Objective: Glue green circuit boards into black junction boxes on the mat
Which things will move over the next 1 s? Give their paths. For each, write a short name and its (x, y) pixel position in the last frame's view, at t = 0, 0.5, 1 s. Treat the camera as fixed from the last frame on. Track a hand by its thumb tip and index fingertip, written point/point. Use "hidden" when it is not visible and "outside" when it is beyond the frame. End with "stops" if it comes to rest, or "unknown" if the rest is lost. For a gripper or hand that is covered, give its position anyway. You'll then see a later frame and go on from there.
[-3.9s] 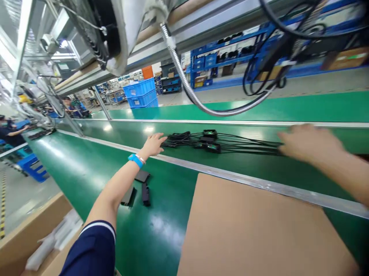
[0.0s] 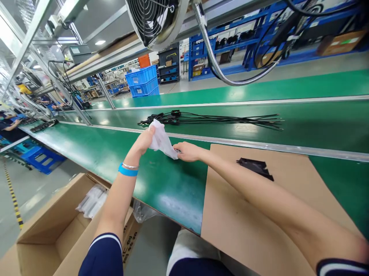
black junction box shell: (174, 154) (164, 159) (170, 156)
white foam wrapping sheet: (162, 140) (140, 139) hidden
left hand: (154, 124)/(162, 129) (108, 112)/(121, 116) unknown

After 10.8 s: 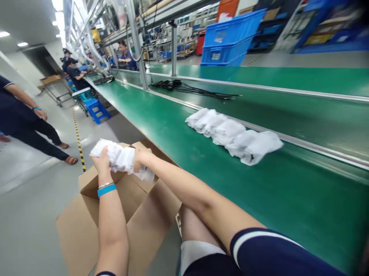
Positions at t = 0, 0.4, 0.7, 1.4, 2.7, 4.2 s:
row of white wrapped parts: (120, 158) (199, 139) (205, 135) (210, 128) stops
left hand: (105, 146)/(97, 146) (174, 121)/(168, 120) (179, 123)/(172, 121) (190, 113)/(177, 111) unknown
right hand: (133, 161)/(136, 155) (207, 145)/(212, 138) (224, 171)/(225, 156) unknown

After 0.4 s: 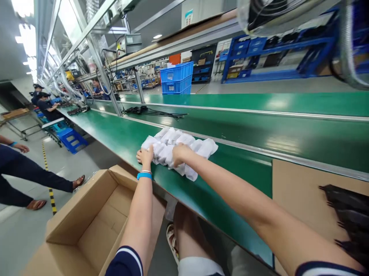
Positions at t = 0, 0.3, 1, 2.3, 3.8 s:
row of white wrapped parts: (166, 156) (170, 152) (172, 145) stops
left hand: (145, 143)/(140, 143) (150, 144)/(144, 143) (154, 136)/(145, 135) unknown
right hand: (171, 159)/(174, 153) (185, 179)/(184, 166) outside unknown

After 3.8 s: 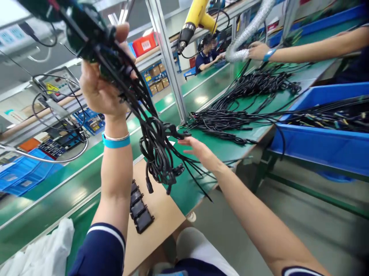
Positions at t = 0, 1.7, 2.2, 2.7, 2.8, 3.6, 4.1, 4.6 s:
bunch of green circuit boards with cables: (92, 42) (147, 112) (144, 172) (143, 205) (143, 211) hidden hidden hidden
green circuit board with cables: hidden hidden hidden hidden hidden (147, 201) (147, 201) (141, 195)
left hand: (71, 76)/(121, 33) (137, 160)/(175, 148) unknown
right hand: (186, 142)/(177, 139) (109, 47)/(147, 57) unknown

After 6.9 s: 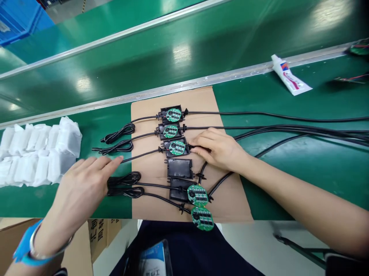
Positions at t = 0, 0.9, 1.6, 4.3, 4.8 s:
green circuit board with cables: (198, 195) (200, 203) (179, 168) hidden (181, 170)
white glue tube: (291, 77) (291, 77) (291, 77) (196, 140) (211, 88)
left hand: (107, 171)/(121, 159) (156, 191)/(163, 191) (144, 168)/(143, 169) (185, 166)/(183, 181) (172, 158)/(170, 149)
right hand: (194, 149)/(190, 148) (197, 206)/(211, 205) (196, 165)/(192, 161) (199, 160)/(180, 150) (175, 54)/(173, 73)

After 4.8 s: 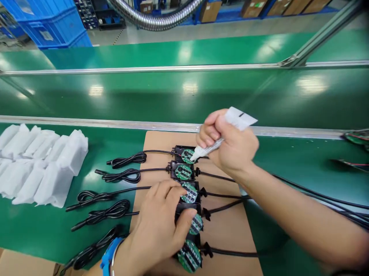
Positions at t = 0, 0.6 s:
white glue tube: (225, 132) (215, 137)
right hand: (222, 115)/(212, 127) (204, 117)/(201, 136)

